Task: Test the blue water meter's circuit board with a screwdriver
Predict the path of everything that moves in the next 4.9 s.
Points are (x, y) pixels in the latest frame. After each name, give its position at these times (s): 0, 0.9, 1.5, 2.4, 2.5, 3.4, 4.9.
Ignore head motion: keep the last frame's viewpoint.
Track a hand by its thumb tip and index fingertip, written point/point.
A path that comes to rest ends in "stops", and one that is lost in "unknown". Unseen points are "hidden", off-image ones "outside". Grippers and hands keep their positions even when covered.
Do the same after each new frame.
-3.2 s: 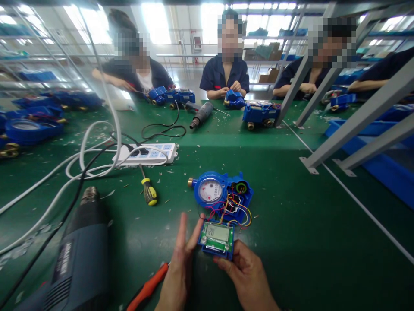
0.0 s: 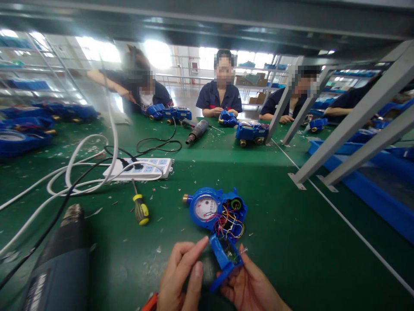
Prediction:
LCD circuit board in blue holder: (226, 258) (219, 257) (216, 257) (218, 256) (217, 256) (224, 263) (218, 259)
left hand: (199, 266)/(206, 242) (198, 253)/(199, 264) (202, 246)/(202, 252) (194, 238)/(195, 230) (184, 235)/(186, 227) (215, 258)/(210, 244) (206, 248)/(205, 257)
right hand: (237, 246)/(222, 252) (236, 257)/(224, 253) (224, 269)/(221, 259) (228, 267)/(225, 259) (231, 259)/(225, 256) (237, 250)/(227, 250) (229, 269)/(224, 262)

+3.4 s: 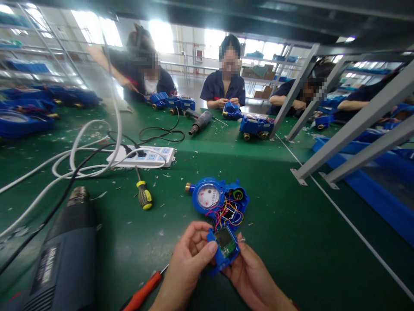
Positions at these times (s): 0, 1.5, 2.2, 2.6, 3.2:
LCD circuit board in blue holder: (224, 247) (219, 244) (235, 247) (236, 250) (239, 253)
left hand: (217, 241)/(211, 229) (207, 233)/(205, 241) unknown
right hand: (236, 237)/(227, 236) (228, 253)/(224, 247) (246, 237)/(239, 239) (242, 234)/(235, 239) (246, 229)/(238, 233)

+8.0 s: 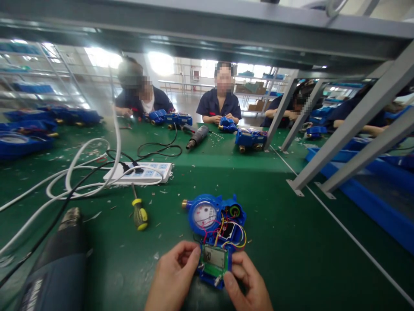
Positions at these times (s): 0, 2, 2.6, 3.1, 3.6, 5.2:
LCD circuit board in blue holder: (214, 263) (247, 242) (217, 259) (215, 260) (227, 257) (234, 245)
right hand: (225, 273)/(220, 267) (259, 234)/(249, 239) (239, 264)/(226, 253) (229, 282)/(225, 255) (244, 253)/(228, 250) (254, 249)/(244, 235)

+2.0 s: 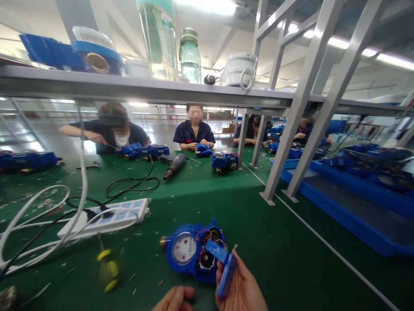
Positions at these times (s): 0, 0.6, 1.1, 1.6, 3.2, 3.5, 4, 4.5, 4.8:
LCD circuit board in blue holder: (223, 263) (199, 293) (197, 295) (208, 287) (213, 271) (206, 280) (204, 281) (198, 292) (195, 295)
right hand: (232, 251)/(225, 259) (218, 290)/(208, 283) outside/(206, 286) (223, 277)/(209, 279) (230, 268)/(222, 257) (219, 287)/(214, 271) (214, 295)/(211, 278) outside/(204, 289) outside/(203, 292)

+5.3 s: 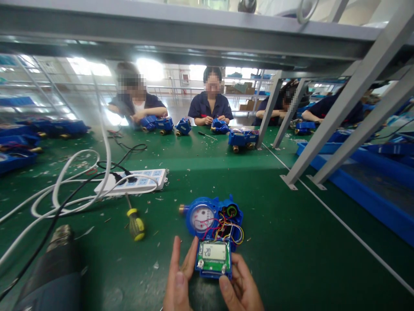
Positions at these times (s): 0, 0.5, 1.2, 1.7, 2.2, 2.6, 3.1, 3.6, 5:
LCD circuit board in blue holder: (214, 258) (213, 258) (218, 256) (215, 260) (215, 263) (218, 265) (220, 266) (221, 264) (216, 263)
left hand: (178, 262)/(179, 239) (179, 264)/(178, 240) (198, 250)/(200, 242) (200, 257)/(195, 248) (197, 265)/(199, 252) (202, 276)/(207, 280) (205, 281)/(207, 286) (200, 280)/(206, 277) (185, 245)/(192, 268)
right hand: (221, 275)/(220, 257) (222, 277)/(216, 259) (230, 269)/(224, 254) (230, 266)/(224, 254) (231, 256)/(221, 254) (232, 255)/(220, 248) (234, 258)/(221, 249) (235, 259)/(223, 248) (231, 256)/(218, 257)

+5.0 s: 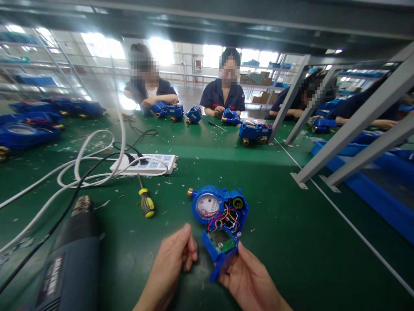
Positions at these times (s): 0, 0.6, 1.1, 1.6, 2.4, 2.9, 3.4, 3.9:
LCD circuit board in blue holder: (221, 247) (226, 254) (226, 247) (212, 241) (221, 230) (239, 220) (242, 226) (236, 228)
blue water meter body: (219, 208) (219, 208) (219, 208) (219, 208) (229, 219) (224, 216) stops
left hand: (193, 227)/(198, 248) (226, 256)/(216, 230) (198, 237)/(207, 228) (201, 246)/(206, 232) (211, 215)/(207, 209) (244, 241)/(226, 224) (237, 248)/(231, 235) (231, 250)/(210, 215)
right hand: (236, 243)/(223, 242) (238, 249)/(222, 249) (246, 253)/(234, 240) (258, 224)/(253, 210) (256, 208)/(244, 210) (262, 211)/(244, 214) (259, 209)/(242, 214) (262, 212)/(244, 212)

